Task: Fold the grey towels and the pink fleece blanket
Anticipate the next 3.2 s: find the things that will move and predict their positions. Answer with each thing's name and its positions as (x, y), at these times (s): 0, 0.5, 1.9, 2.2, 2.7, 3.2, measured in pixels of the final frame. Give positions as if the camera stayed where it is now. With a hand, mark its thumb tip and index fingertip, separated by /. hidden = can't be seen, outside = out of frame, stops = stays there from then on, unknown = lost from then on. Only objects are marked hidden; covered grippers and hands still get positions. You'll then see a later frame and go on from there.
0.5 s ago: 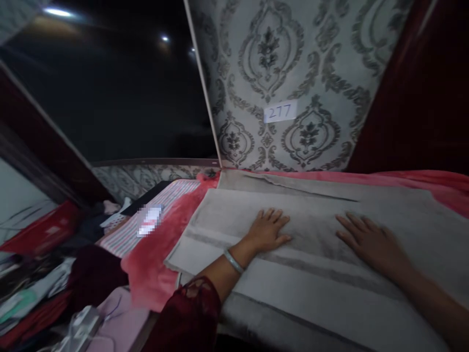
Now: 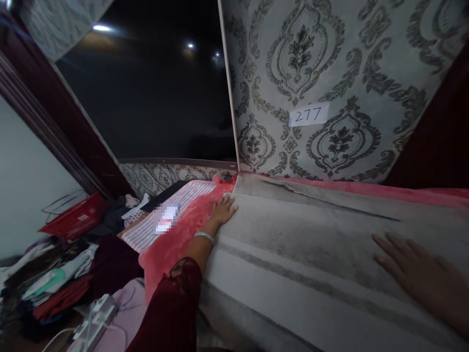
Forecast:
left hand: (239, 207)/(236, 199) (238, 205)/(233, 198) (240, 234)/(242, 226) (268, 251)/(271, 232) (267, 249)/(270, 232) (265, 245)/(268, 229)

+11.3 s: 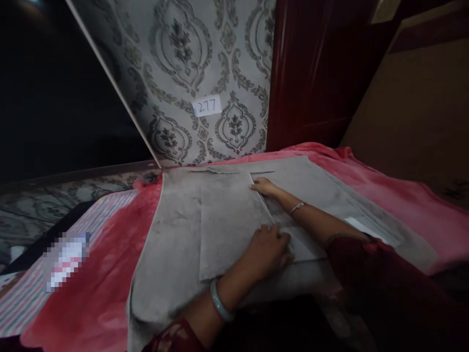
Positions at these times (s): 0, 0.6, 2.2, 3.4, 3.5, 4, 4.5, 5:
left hand: (294, 261)/(287, 244) (288, 246)/(287, 243) (292, 264)/(293, 242) (274, 252)/(272, 228) (275, 255)/(271, 229) (278, 257)/(272, 230) (248, 257)/(246, 232) (199, 203)/(203, 204)

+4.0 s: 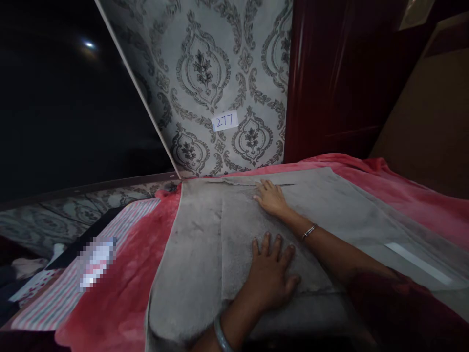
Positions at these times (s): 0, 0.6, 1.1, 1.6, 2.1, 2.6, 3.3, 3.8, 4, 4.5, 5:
grey plush towel: (289, 233) (289, 233) (289, 233) (291, 234) (287, 244) (288, 238) stops
left hand: (302, 279)/(294, 247) (268, 276)/(265, 247) (216, 213)/(220, 214) (229, 196)/(228, 199) (227, 193)/(226, 198) (227, 193)/(225, 194) (277, 200)/(275, 190) stops
right hand: (257, 196)/(257, 185) (255, 204)/(256, 194) (228, 256)/(220, 236) (229, 263)/(217, 240) (228, 258)/(217, 238) (239, 253)/(229, 232) (265, 264)/(252, 234) (287, 265)/(266, 247) (313, 188)/(305, 175) (332, 180)/(331, 177) (352, 176)/(356, 186)

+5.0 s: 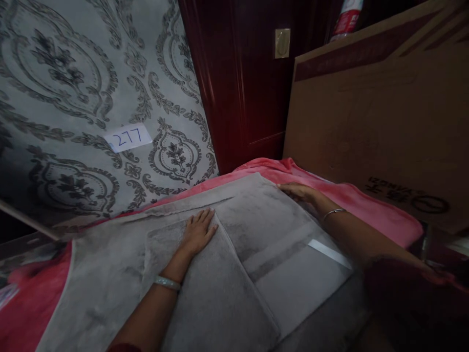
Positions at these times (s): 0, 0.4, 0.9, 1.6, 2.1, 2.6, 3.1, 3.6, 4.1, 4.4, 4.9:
grey plush towel: (242, 264) (243, 260) (231, 276) (217, 280) (219, 278) (219, 280) (215, 291) (213, 289) (208, 292) (209, 291) (207, 298)
left hand: (215, 225)/(214, 211) (215, 224)/(213, 211) (201, 221)/(211, 221) (180, 233)/(179, 216) (177, 249)/(180, 242) (176, 304)/(182, 279) (170, 296)/(175, 281) (169, 230)/(167, 232) (166, 235)/(164, 239) (164, 232)/(162, 225) (198, 245)/(199, 228)
right hand: (276, 185)/(281, 192) (309, 220)/(305, 218) (261, 222)/(247, 214) (183, 300)/(173, 277) outside/(174, 326) outside outside outside outside outside outside/(178, 343)

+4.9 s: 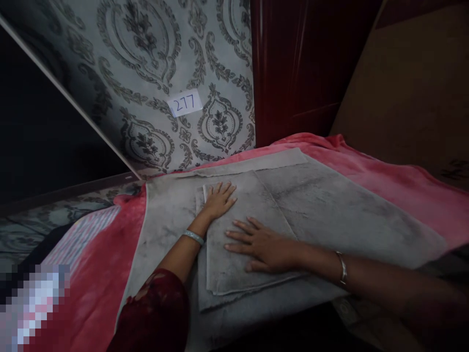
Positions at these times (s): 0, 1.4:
left hand: (235, 199)/(235, 187) (255, 190)/(261, 184)
right hand: (245, 274)/(225, 251) (284, 315)/(252, 276)

